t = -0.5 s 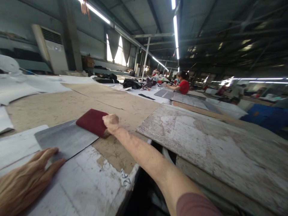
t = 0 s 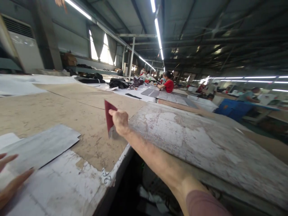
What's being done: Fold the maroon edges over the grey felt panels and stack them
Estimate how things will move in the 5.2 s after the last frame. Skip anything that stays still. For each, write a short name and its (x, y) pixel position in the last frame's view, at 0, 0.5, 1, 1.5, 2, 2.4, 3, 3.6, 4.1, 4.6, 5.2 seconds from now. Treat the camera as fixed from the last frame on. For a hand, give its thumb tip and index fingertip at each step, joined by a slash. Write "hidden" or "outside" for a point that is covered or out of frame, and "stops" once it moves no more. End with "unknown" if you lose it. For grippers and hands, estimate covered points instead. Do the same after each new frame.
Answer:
grey felt panel with maroon backing: (109, 119) outside hidden hidden hidden hidden hidden hidden hidden hidden hidden

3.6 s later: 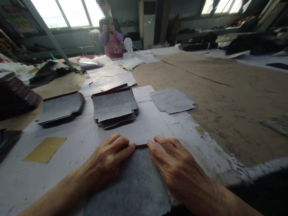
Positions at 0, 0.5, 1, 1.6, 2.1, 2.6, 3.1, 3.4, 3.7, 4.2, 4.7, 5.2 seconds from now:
grey felt panel with maroon backing: (130, 185) (127, 183) (119, 183) (114, 181) (112, 181) (111, 176) (107, 176) (105, 178) (109, 178) (120, 181) (119, 177) (116, 125)
left hand: (122, 151)/(138, 147) (126, 154)/(137, 149) (109, 150)/(122, 146) (110, 154)/(121, 152) (94, 156)/(107, 155) (79, 156)/(93, 148) (85, 180)/(98, 163) (84, 183)/(98, 164) (85, 181)/(98, 165) (96, 168)/(108, 153) (91, 164)/(103, 150) (85, 102)/(86, 102)
right hand: (158, 158)/(146, 150) (163, 135)/(155, 136) (147, 151)/(133, 147) (126, 154)/(120, 154) (124, 155)/(115, 151) (111, 154)/(109, 161) (112, 155)/(96, 150) (110, 154)/(89, 153) (114, 147)/(112, 147) (117, 153)/(116, 151) (116, 153)/(115, 154) (148, 97)/(146, 109)

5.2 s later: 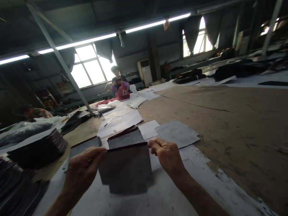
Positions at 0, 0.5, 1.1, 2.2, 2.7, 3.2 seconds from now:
grey felt panel with maroon backing: (127, 169) (125, 145) stops
grey felt panel with maroon backing: (177, 134) (177, 134) (177, 134) (172, 138) (186, 134) (192, 133)
left hand: (105, 151)/(105, 150) (114, 133)/(112, 135) (114, 134)/(116, 131) (172, 169)/(175, 158) (171, 159)/(163, 156) (168, 159)/(167, 156)
right hand: (150, 139)/(150, 150) (152, 145)/(150, 152) (156, 147)/(155, 147) (171, 149)/(172, 153) (162, 142)/(163, 139) (186, 122)/(192, 123)

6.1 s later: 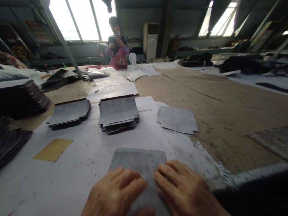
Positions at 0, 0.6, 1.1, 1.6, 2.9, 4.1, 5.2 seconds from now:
grey felt panel with maroon backing: (137, 177) (137, 180) (138, 181) (140, 181) (134, 184) (122, 179) (119, 175)
left hand: (143, 182)/(148, 170) (145, 149)/(152, 149) (144, 153)/(158, 152) (147, 152)/(156, 153) (134, 152)/(144, 153) (108, 153)/(120, 155) (103, 153)/(112, 155)
right hand: (164, 185)/(154, 180) (163, 182)/(148, 169) (163, 183)/(149, 170) (169, 161)/(156, 151) (161, 151)/(151, 150) (133, 156)/(128, 152) (123, 155)/(115, 152)

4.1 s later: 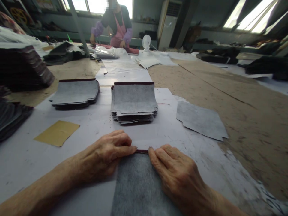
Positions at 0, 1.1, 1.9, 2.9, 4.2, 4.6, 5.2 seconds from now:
grey felt panel with maroon backing: (144, 186) (143, 181) (143, 181) (148, 187) (109, 164) (108, 161) (110, 182)
left hand: (125, 150)/(138, 154) (118, 149)/(128, 153) (116, 178)/(129, 164) (115, 178)/(131, 166) (96, 161)/(101, 155) (93, 165)/(101, 155) (61, 153)/(78, 150)
right hand: (158, 160)/(147, 152) (144, 155)/(132, 149) (140, 156)/(121, 149) (145, 150)/(135, 147) unknown

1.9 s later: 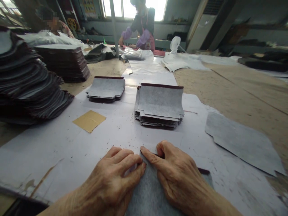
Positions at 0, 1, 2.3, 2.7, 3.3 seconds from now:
grey felt panel with maroon backing: (160, 191) (165, 200) (128, 161) (128, 158) (137, 182)
left hand: (135, 178)/(149, 168) (134, 178)/(151, 170) (118, 154)/(122, 150) (116, 158)/(123, 151) (102, 141)/(113, 142)
right hand: (160, 163)/(141, 150) (167, 159)/(156, 152) unknown

